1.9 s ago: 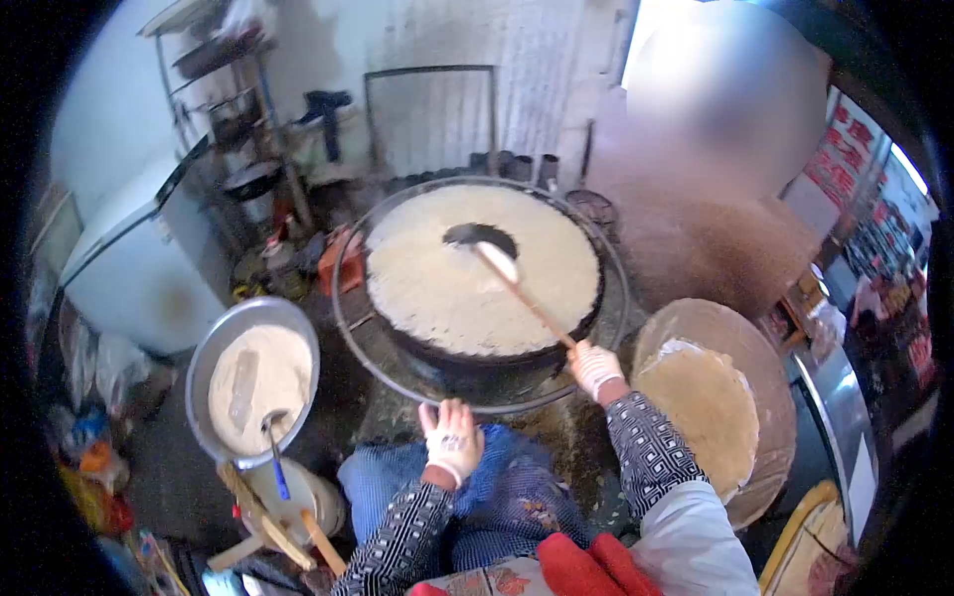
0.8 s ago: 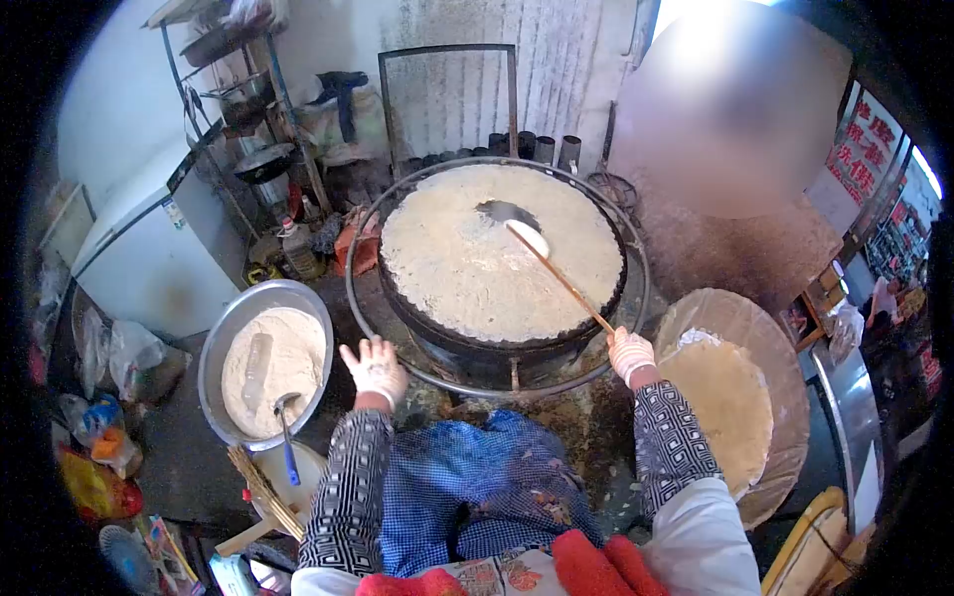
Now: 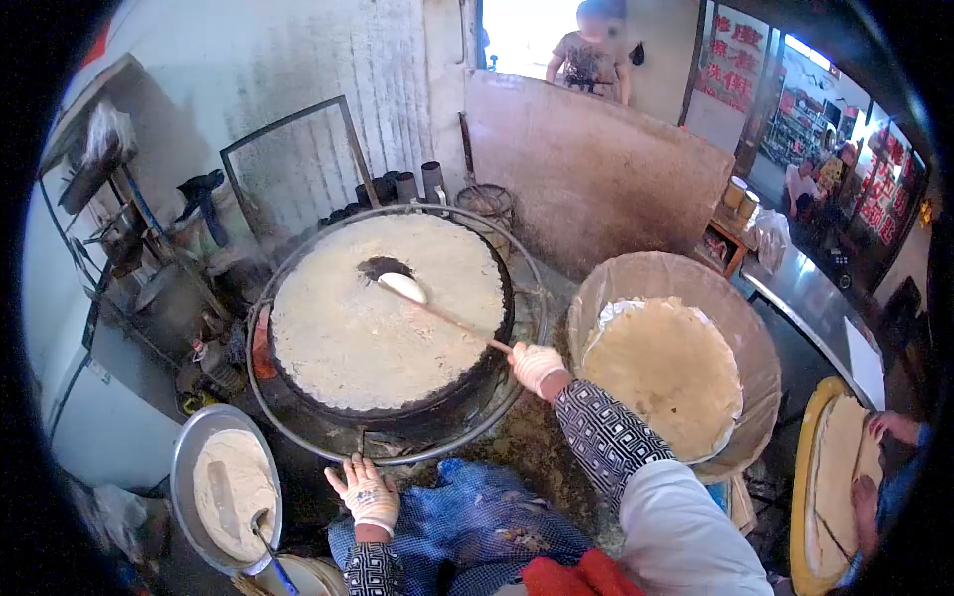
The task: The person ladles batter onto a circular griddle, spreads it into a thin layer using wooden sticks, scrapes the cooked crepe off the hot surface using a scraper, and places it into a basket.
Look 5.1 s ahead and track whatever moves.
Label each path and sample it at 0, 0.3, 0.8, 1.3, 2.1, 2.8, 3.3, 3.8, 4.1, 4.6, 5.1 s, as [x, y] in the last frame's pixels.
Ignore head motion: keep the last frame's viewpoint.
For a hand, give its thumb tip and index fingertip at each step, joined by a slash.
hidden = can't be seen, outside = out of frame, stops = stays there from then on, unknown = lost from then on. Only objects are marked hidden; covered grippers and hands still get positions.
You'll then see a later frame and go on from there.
short wooden spreading stick: [450, 320] [455, 318] [451, 316] [447, 338] [460, 316] [401, 326] [372, 358] [389, 379] [386, 382] [427, 366] [408, 392]
metal ladle with blue handle: [268, 547] [268, 547] [268, 547] [268, 547] [268, 547] [268, 547] [269, 547] [266, 555] [229, 530] [313, 388] [379, 359]
left hand: [388, 480]/[363, 461] [360, 473]/[336, 454] [437, 461]/[422, 453] [353, 463]/[348, 459] [306, 441]/[307, 442] [469, 516]/[450, 488] [305, 567]/[284, 557] [296, 582]/[271, 576] [264, 567]/[252, 560] [330, 457]/[311, 436] [414, 414]/[385, 399]
right hand: [509, 358]/[522, 356] [518, 357]/[530, 356] [512, 356]/[521, 354] [523, 371]/[534, 367] [488, 387]/[487, 372] [429, 379]/[430, 367] [400, 412]/[397, 400] [422, 449]/[419, 431] [420, 446]/[417, 430] [446, 434]/[443, 418] [427, 465]/[421, 452]

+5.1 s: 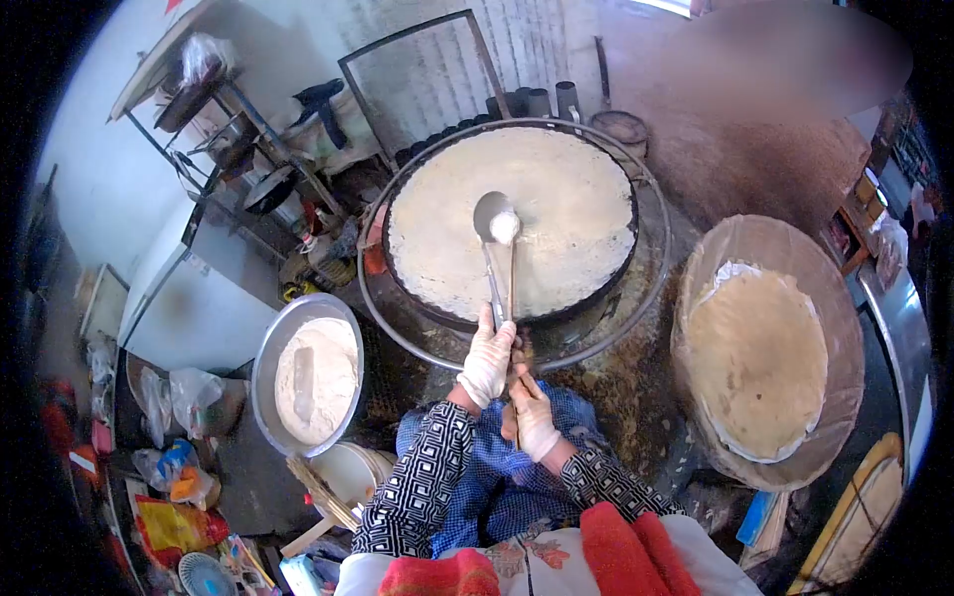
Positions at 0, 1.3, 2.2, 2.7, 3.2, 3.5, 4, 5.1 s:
short wooden spreading stick: [513, 302] [608, 217] [540, 260] [589, 238] [469, 260] [552, 232] [476, 277] [568, 245]
metal ladle with blue handle: [490, 265] [330, 410] [340, 413] stops
round rotating griddle with ring rail: [511, 231] [511, 231] [493, 234] [484, 236] [487, 238] [485, 239] [494, 238] [496, 239]
left hand: [513, 326]/[489, 305] [333, 422]/[311, 408] [529, 386]/[517, 358] [431, 382]/[422, 365] [515, 378]/[497, 371] [486, 380]/[480, 369] [535, 375]/[536, 363] [465, 365]/[468, 364]
right hand: [512, 381]/[511, 366] [629, 286]/[630, 266] [557, 344]/[559, 324] [588, 318]/[594, 301] [498, 341]/[496, 315] [584, 297]/[578, 270] [519, 354]/[514, 332] [586, 313]/[584, 293]

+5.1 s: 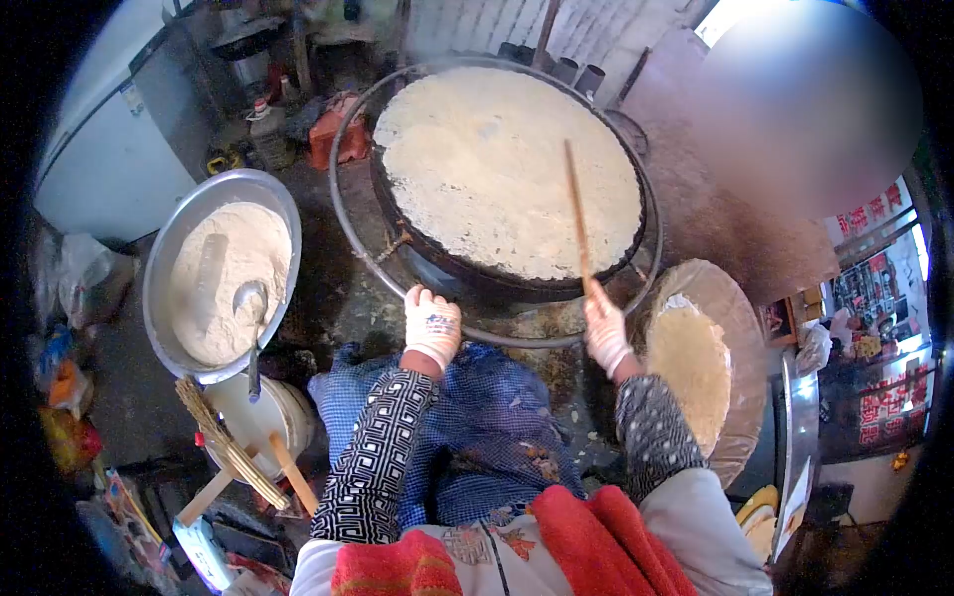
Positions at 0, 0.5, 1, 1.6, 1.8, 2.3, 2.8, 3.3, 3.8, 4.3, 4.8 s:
short wooden spreading stick: [580, 223] [499, 249] [619, 222] [636, 178] [601, 201] [328, 401] [281, 492] stops
long flat wooden stick: [294, 475] [294, 475] [294, 475] [294, 475] [294, 475] [294, 475] [302, 496] [345, 476] [444, 381] [614, 343] [504, 270]
left hand: [448, 317]/[447, 316] [435, 330]/[435, 299] [438, 326]/[432, 307] [334, 225]/[339, 223] [355, 252]/[353, 252] [496, 417]/[493, 410] [449, 415]/[445, 408] [478, 429]/[478, 409] [442, 417]/[412, 385] [619, 345]/[637, 296] [490, 245]/[497, 193]
right hand: [587, 300]/[591, 280] [548, 347]/[546, 309] [631, 294]/[636, 270] [646, 233]/[646, 222] [616, 271]/[620, 255] [451, 494]/[433, 484] [309, 526]/[304, 516] [565, 579]/[547, 571] [554, 482]/[553, 461] [600, 470]/[611, 444] [549, 374]/[547, 341]

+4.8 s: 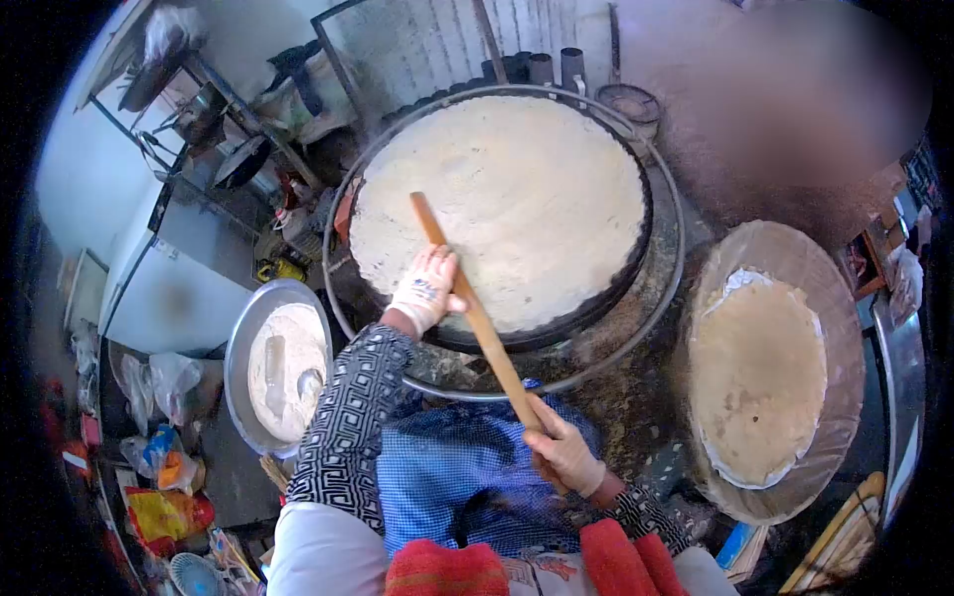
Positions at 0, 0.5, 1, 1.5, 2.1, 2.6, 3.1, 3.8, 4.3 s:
long flat wooden stick: [483, 328] [537, 360] [523, 315] [430, 393] [511, 360] [435, 351] [428, 365] [542, 306] [407, 367]
left hand: [462, 308]/[453, 253] [535, 381]/[523, 301] [507, 282]/[500, 229] [417, 386]/[381, 332] [503, 343]/[492, 279] [393, 374]/[387, 348] [516, 478]/[523, 453] [531, 280]/[524, 232] [396, 360]/[366, 314]
right hand: [525, 437]/[531, 397] [574, 507]/[593, 468] [553, 417]/[558, 385] [509, 487]/[508, 446] [544, 482]/[554, 446] [502, 451]/[504, 415] [510, 475]/[514, 441] [574, 406]/[571, 381] [480, 453]/[484, 415]

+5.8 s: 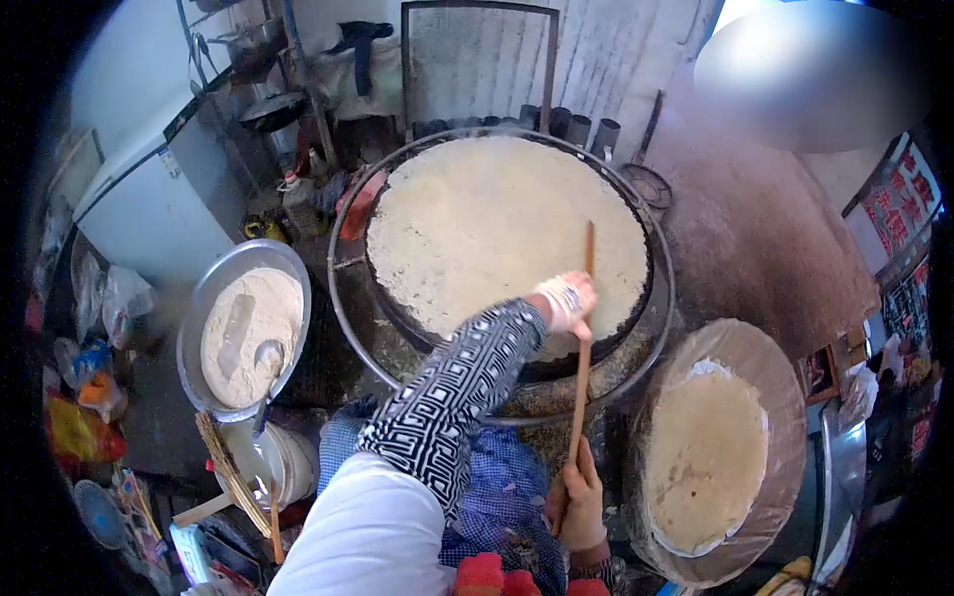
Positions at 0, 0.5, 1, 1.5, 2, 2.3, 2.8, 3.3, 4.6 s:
long flat wooden stick: [583, 370] [410, 328] [657, 336] [579, 372] [563, 406] [442, 370] [623, 370] [478, 333] [425, 364]
left hand: [582, 342]/[583, 298] [393, 312]/[387, 263] [401, 388]/[389, 373] [548, 487]/[555, 441] [558, 393]/[569, 335] [434, 365]/[420, 309] [618, 371]/[629, 320] [471, 336]/[461, 276] [420, 365]/[404, 305]
right hand: [570, 464]/[582, 441] [454, 429]/[459, 391] [653, 435]/[675, 409] [583, 519]/[590, 491] [566, 506]/[564, 479] [479, 470]/[489, 435] [606, 476]/[612, 454] [514, 439]/[519, 408] [472, 472]/[480, 439]

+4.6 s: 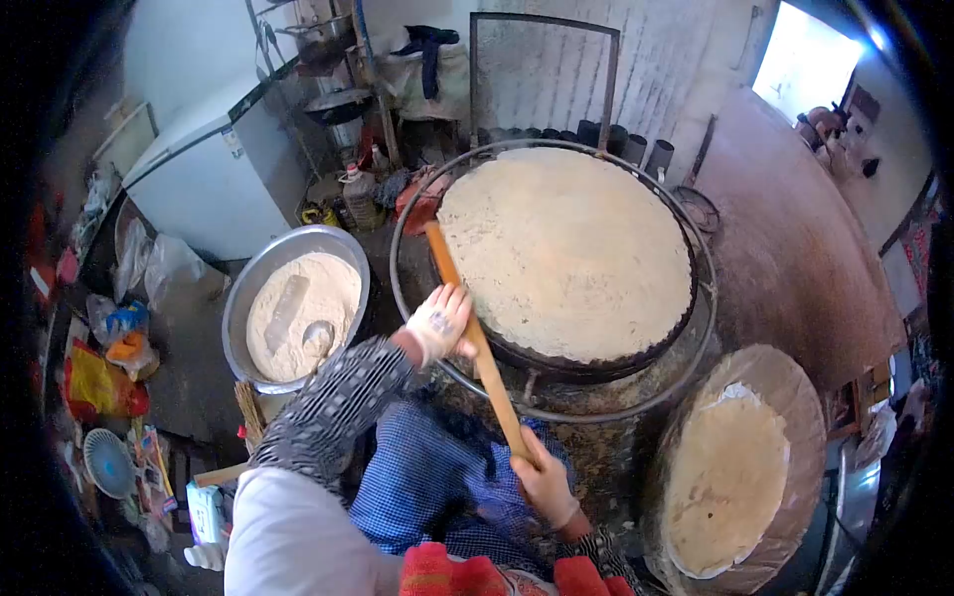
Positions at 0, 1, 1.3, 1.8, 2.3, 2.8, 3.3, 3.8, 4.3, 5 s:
long flat wooden stick: [483, 353] [602, 381] [562, 342] [515, 362] [553, 344] [302, 490] hidden hidden hidden hidden
blue scraper: outside outside outside outside outside outside outside outside [632, 580] [548, 367]
left hand: [476, 354]/[467, 297] [600, 363]/[613, 311] [556, 314]/[556, 266] [446, 350]/[438, 317] [533, 448]/[518, 425] [515, 516]/[510, 490] [450, 453]/[427, 426] [448, 448]/[431, 418] [443, 436]/[427, 408] [384, 364]/[367, 334]
right hand: [514, 459]/[525, 428] [574, 494]/[588, 478] [576, 445]/[572, 425] [560, 492]/[575, 459] [586, 458]/[597, 428] [339, 550]/[325, 503] [569, 556]/[592, 536] outside [630, 585]/[640, 582] [559, 377]/[558, 368]

